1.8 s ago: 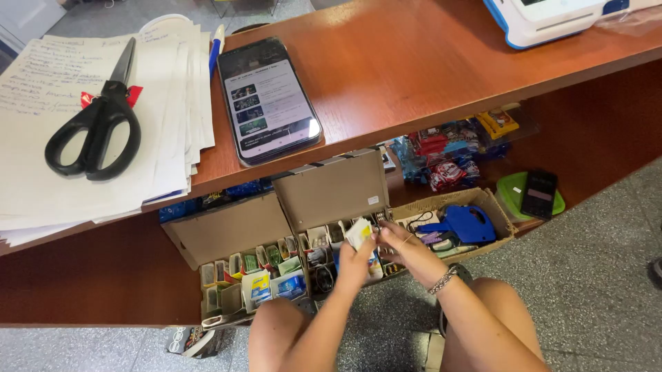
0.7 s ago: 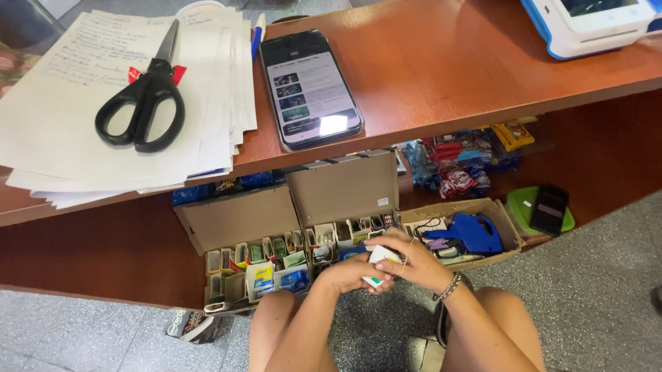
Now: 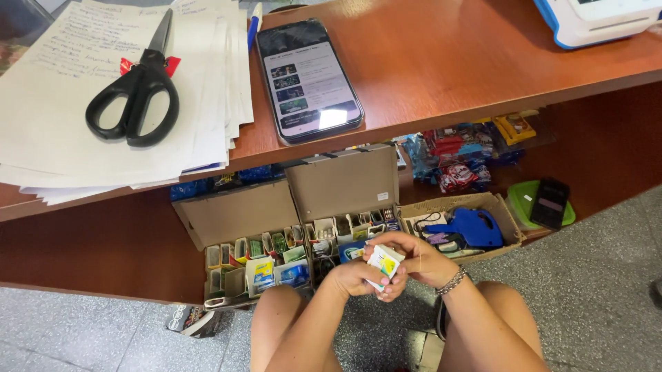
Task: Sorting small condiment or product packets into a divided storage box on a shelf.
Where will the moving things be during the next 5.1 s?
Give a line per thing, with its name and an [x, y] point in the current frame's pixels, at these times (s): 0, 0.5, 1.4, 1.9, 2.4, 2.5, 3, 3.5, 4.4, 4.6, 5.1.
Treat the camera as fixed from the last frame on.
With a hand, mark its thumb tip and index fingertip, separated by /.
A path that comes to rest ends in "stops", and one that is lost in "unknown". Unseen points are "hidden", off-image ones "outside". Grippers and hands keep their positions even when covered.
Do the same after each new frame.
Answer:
stack of white, yellow and green packets: [384, 266] [388, 235] [390, 234] [386, 231] [387, 237] [373, 229] [401, 255] [400, 260] [383, 235] [389, 239] [399, 250]
thin rubber band: [415, 258] hidden hidden hidden hidden [407, 236] [437, 226] [430, 228] [401, 226] [395, 225] [396, 233]
left hand: [389, 284]/[398, 279] [381, 233]/[388, 233] [390, 243]/[385, 227] [386, 241]/[381, 227] [383, 241]/[381, 226] [368, 236]/[369, 221] [398, 265]/[401, 243] [397, 264]/[401, 249] [386, 246]/[381, 230] [388, 247]/[387, 234] [398, 255]/[397, 240]
right hand: [396, 273]/[370, 239] [396, 244]/[390, 211] [398, 220]/[390, 230] [402, 215]/[391, 217] [401, 223]/[382, 227] [402, 224]/[385, 225] [464, 197]/[449, 201] [445, 210]/[441, 199] [384, 252]/[392, 207] [381, 249]/[388, 217] [387, 251]/[390, 217]

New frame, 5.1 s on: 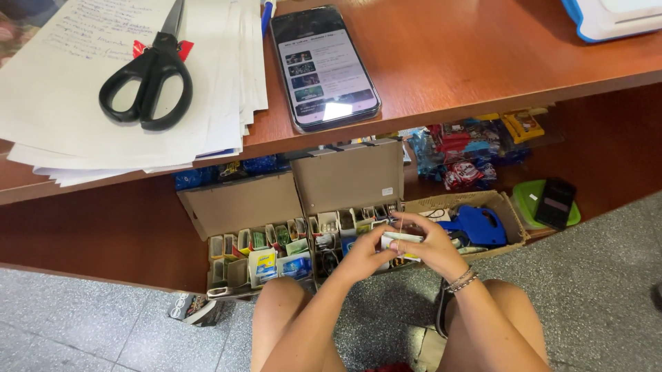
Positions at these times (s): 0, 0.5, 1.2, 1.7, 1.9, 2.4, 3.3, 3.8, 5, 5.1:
stack of white, yellow and green packets: [402, 245] [410, 256] [377, 219] [377, 237] [379, 238] [378, 231] [380, 226] [403, 224] [386, 221] [389, 221]
thin rubber band: [400, 228] [413, 237] [404, 226] [375, 235] [377, 236] [379, 230] [381, 225] [404, 224] [387, 221] [390, 221]
flat blue and white Vick box: [350, 245] [350, 245] [350, 245] [350, 245] [350, 245] [350, 245] [350, 245] [383, 251] [371, 253] [371, 253]
left hand: [401, 250]/[401, 235] [408, 261]/[410, 247] [373, 215]/[379, 217] [378, 236]/[377, 232] [377, 236]/[379, 233] [376, 235]/[378, 227] [379, 230]/[376, 221] [366, 264]/[363, 239] [380, 224]/[374, 218] [377, 221]/[370, 216]
right hand: [390, 245]/[394, 212] [412, 225]/[407, 219] [391, 224]/[409, 200] [369, 250]/[368, 226] [372, 249]/[375, 232] [378, 249]/[379, 215] [390, 236]/[390, 218] [407, 231]/[413, 220] [392, 227]/[400, 211] [395, 228]/[404, 213]

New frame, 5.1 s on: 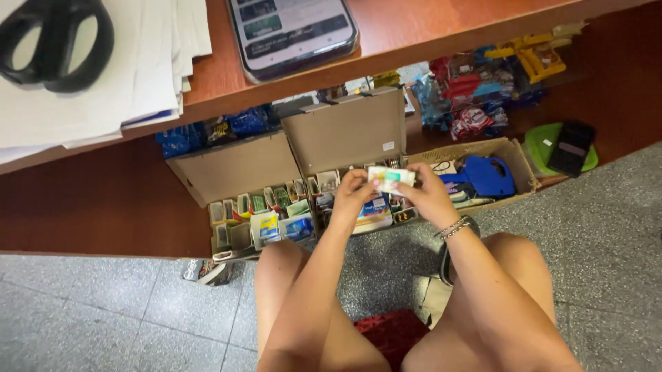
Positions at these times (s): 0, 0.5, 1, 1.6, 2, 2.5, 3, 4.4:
stack of white, yellow and green packets: [391, 180] [407, 178] [406, 187] [412, 184] [412, 178] [375, 173] stops
flat blue and white Vick box: [372, 214] [372, 209] [364, 193] [361, 197] [365, 200] [365, 198] [362, 192] [358, 198]
left hand: [378, 181]/[370, 176] [362, 214]/[358, 224] [363, 204]/[370, 195] [352, 213]/[353, 214] [360, 224]/[362, 226] [356, 225]/[355, 225] [373, 206]/[374, 196] [377, 200]/[378, 199]
right hand: [396, 187]/[406, 171] [412, 188]/[424, 174] [404, 193]/[416, 177] [416, 188]/[430, 177] [412, 182]/[428, 172] [396, 159]/[403, 163] [428, 203]/[428, 201] [409, 198]/[411, 189]

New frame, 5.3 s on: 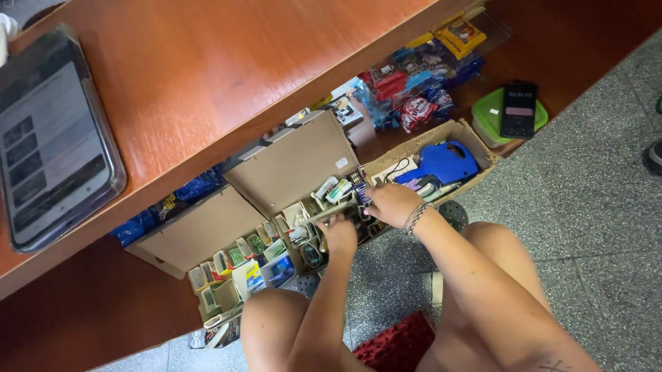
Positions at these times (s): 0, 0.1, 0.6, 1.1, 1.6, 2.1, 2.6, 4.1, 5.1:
flat blue and white Vick box: [328, 213] [326, 213] [318, 221] [327, 219] [330, 211] [328, 204] [313, 255] stops
bunch of assorted sachets: hidden hidden hidden [354, 229] [354, 228] [352, 226] [345, 221] [339, 227] [316, 221]
left hand: [347, 229]/[347, 227] [347, 228]/[350, 228] [344, 226]/[343, 225] [350, 228]/[348, 227] [346, 225]/[347, 225] [343, 221]/[339, 217] [331, 224]/[326, 214] [353, 236]/[338, 221] [335, 226]/[308, 220]
right hand: [369, 215]/[369, 202] [369, 215]/[370, 202] [371, 214]/[371, 203] [344, 284]/[344, 251] [340, 273]/[343, 247] [344, 262]/[338, 252] [387, 230]/[392, 219] [364, 208]/[349, 212] [332, 227]/[338, 206]

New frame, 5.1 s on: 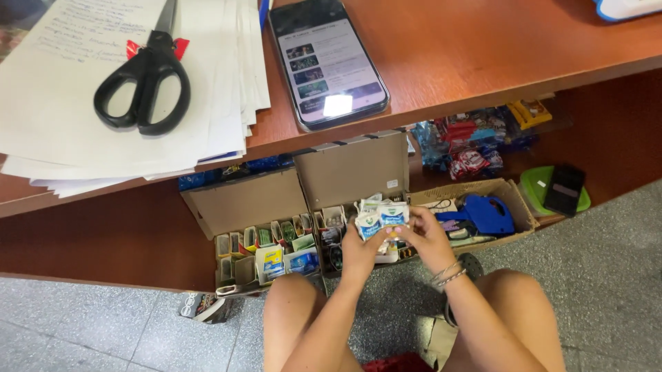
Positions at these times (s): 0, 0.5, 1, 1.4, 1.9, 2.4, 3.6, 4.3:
bunch of assorted sachets: [376, 220] [334, 205] [343, 207] [381, 218] [386, 211] [345, 201] [369, 212] [361, 210]
blue, white and yellow Vick sachet: [393, 217] [421, 215] [392, 232] hidden hidden hidden hidden hidden
blue, white and yellow Vick sachet: [368, 224] [323, 208] [332, 208] [373, 220] [395, 209] [398, 231] [397, 232] hidden
blue, white and yellow Vick sachet: hidden hidden hidden hidden [376, 214] [340, 200] [417, 208] [396, 232]
left hand: [395, 229]/[363, 218] [344, 202]/[333, 207] [350, 205]/[339, 212] [389, 214]/[375, 218] [393, 223]/[379, 213] [349, 203]/[339, 200] [383, 226]/[368, 214] [374, 216]/[356, 208]
right hand: [395, 228]/[403, 212] [421, 213]/[432, 226] [409, 229]/[410, 230] [387, 240]/[402, 226] [410, 219]/[411, 221] [413, 233]/[411, 230] [426, 213]/[427, 197] [408, 234]/[415, 236]

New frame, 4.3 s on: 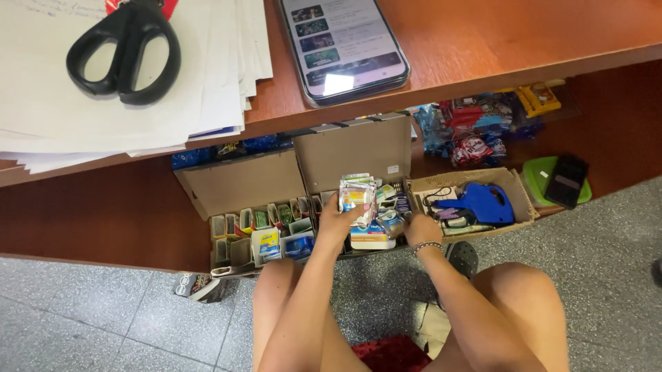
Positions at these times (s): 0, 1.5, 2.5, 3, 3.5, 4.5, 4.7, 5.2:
bunch of assorted sachets: [357, 198] [376, 201] [351, 188] [358, 191] [373, 201] [365, 195] [378, 199] [367, 200]
blue, white and yellow Vick sachet: hidden [395, 198] [393, 222] [391, 218] hidden hidden hidden hidden
blue, white and yellow Vick sachet: hidden hidden [362, 184] [376, 193] [409, 191] hidden hidden [398, 217]
blue, white and yellow Vick sachet: hidden hidden hidden hidden [374, 209] [369, 206] [384, 206] [418, 193]
left hand: [370, 205]/[353, 195] [376, 199]/[363, 196] [348, 190]/[342, 189] [363, 194]/[352, 192] [375, 201]/[368, 197] [370, 198]/[359, 193] [375, 205]/[366, 201] [369, 207]/[360, 197]
right hand: [404, 223]/[410, 226] [403, 203]/[402, 196] [398, 223]/[405, 213] [400, 196]/[397, 199] [421, 191]/[424, 190] [383, 206]/[391, 202] [385, 213]/[393, 206] [429, 192]/[430, 187]

